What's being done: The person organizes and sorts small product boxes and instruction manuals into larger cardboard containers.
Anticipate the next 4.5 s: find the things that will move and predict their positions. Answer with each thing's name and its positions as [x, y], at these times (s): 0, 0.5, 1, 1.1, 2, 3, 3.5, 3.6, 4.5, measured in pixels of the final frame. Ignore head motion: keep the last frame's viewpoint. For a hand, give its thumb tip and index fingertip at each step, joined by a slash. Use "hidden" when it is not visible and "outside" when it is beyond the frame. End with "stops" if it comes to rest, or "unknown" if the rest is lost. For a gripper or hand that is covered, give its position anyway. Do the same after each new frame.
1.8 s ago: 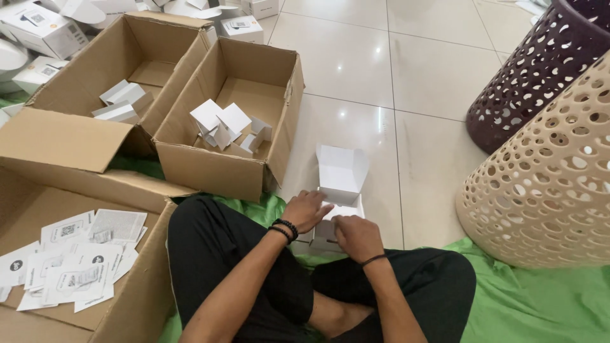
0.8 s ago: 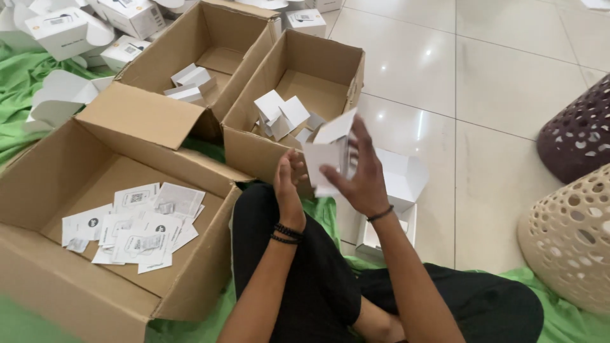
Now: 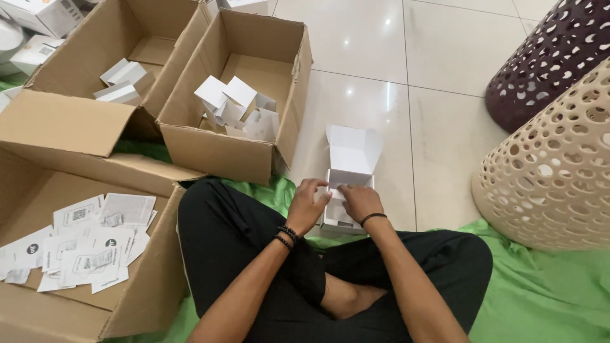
white product box: [349, 186] [351, 185] [351, 185] [351, 185] [352, 187] [318, 190] [318, 190] [318, 190] [362, 206]
small white cardboard insert: [336, 197] [251, 120] [183, 56] [172, 46] stops
instruction leaflets with QR card: hidden hidden [328, 206] [328, 206] [339, 224] [179, 161] [97, 225] stops
left hand: [330, 194]/[326, 185] [223, 155]/[205, 130] [178, 134]/[161, 115] [237, 145]/[227, 128] [337, 196]/[346, 182] [147, 171]/[136, 150] [222, 170]/[201, 138] [282, 168]/[274, 135] [329, 185]/[330, 176]
right hand: [346, 202]/[341, 189] [255, 132]/[265, 93] [224, 148]/[215, 127] [263, 159]/[258, 147] [339, 202]/[343, 199] [178, 165]/[177, 147] [281, 151]/[279, 143] [335, 156]/[332, 153] [382, 181]/[374, 175]

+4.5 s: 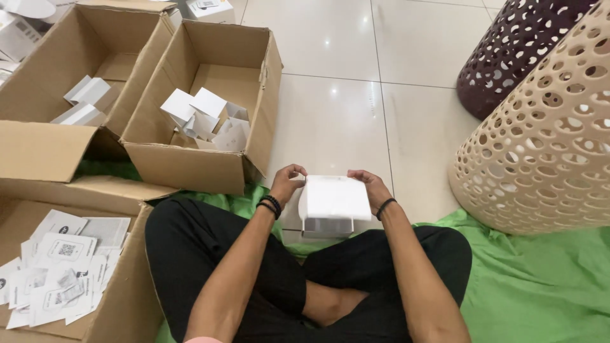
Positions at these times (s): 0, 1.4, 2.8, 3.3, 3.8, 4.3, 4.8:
left hand: [304, 185]/[304, 175] [93, 33]/[102, 28] [320, 190]/[311, 176] [316, 197]/[305, 182] [314, 197]/[303, 182] [313, 189]/[307, 173] [311, 188]/[306, 172]
right hand: [355, 176]/[348, 171] [112, 37]/[112, 27] [319, 209]/[320, 191] [328, 211]/[329, 191] [327, 208]/[329, 188] [332, 195]/[335, 181] [333, 194]/[335, 183]

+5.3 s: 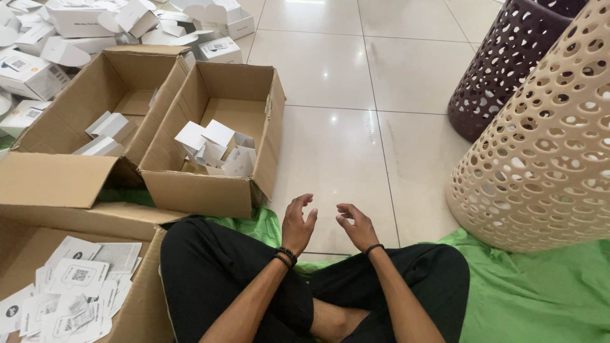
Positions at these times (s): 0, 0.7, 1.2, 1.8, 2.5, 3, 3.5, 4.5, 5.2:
white product box: hidden [343, 25] [327, 233] [329, 211] [326, 212] [326, 210] [327, 196] stops
left hand: [316, 211]/[311, 196] [317, 212]/[310, 198] [315, 219]/[307, 210] [314, 212]/[301, 191] [298, 199]/[286, 200] [293, 194]/[285, 191] [335, 233]/[339, 212] [326, 212]/[327, 207] [312, 185]/[312, 151]
right hand: [337, 217]/[339, 206] [339, 215]/[341, 205] [337, 219]/[355, 204] [351, 217]/[353, 204] [360, 213]/[355, 209] [351, 221]/[339, 214] [351, 214]/[341, 211] [326, 240]/[331, 217] [323, 248]/[329, 231]

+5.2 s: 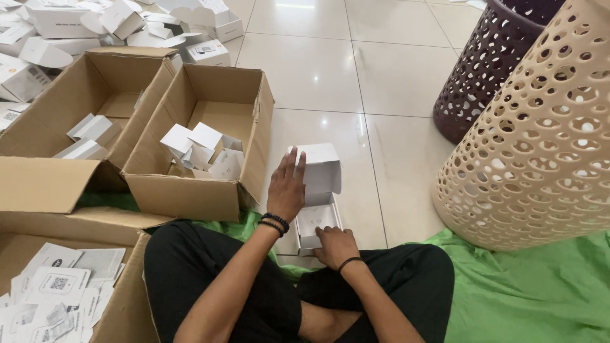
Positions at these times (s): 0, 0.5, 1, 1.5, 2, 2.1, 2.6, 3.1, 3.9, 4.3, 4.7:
white product box: [317, 203] [317, 209] [317, 218] [318, 205] [315, 213] [315, 213] [315, 213] [315, 213] [315, 213] [313, 212] [320, 212]
large white cardboard insert: [316, 221] [314, 229] [310, 193] [218, 164] [203, 171] stops
small white cardboard insert: hidden hidden [315, 233] [318, 229] [321, 225] [325, 224] [316, 199] [318, 192] [113, 92] stops
left hand: [302, 188]/[303, 154] [298, 213]/[299, 196] [289, 205]/[296, 198] [326, 232]/[324, 212] [313, 234]/[316, 232] [313, 231]/[315, 228] [307, 204]/[302, 200] [303, 205]/[303, 193] [213, 185]/[207, 177] [297, 210]/[292, 191] [304, 227]/[304, 209]
right hand: [314, 251]/[319, 234] [313, 240]/[313, 213] [311, 212]/[319, 178] [222, 166]/[218, 139] [325, 213]/[325, 205] [334, 217]/[334, 210] [334, 205]/[346, 189] [309, 195]/[321, 179] [153, 142]/[158, 120] [314, 206]/[312, 204] [324, 248]/[316, 217]

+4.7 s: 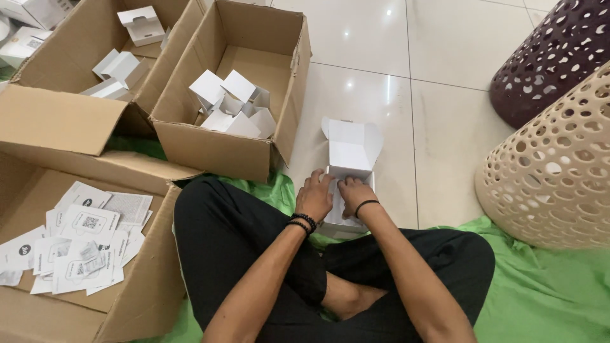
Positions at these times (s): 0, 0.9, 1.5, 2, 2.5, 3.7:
instruction leaflets with round logo: [343, 208] [346, 214] [348, 191] [275, 153] [70, 226] [94, 253]
left hand: [330, 195]/[332, 177] [331, 198]/[332, 176] [334, 176]/[333, 172] [278, 156]/[275, 151] [78, 214]/[12, 203] [338, 173]/[337, 152]
right hand: [347, 218]/[341, 186] [359, 226]/[331, 196] [360, 196]/[354, 186] [280, 164]/[279, 151] [159, 186]/[153, 161] [382, 181]/[379, 155]

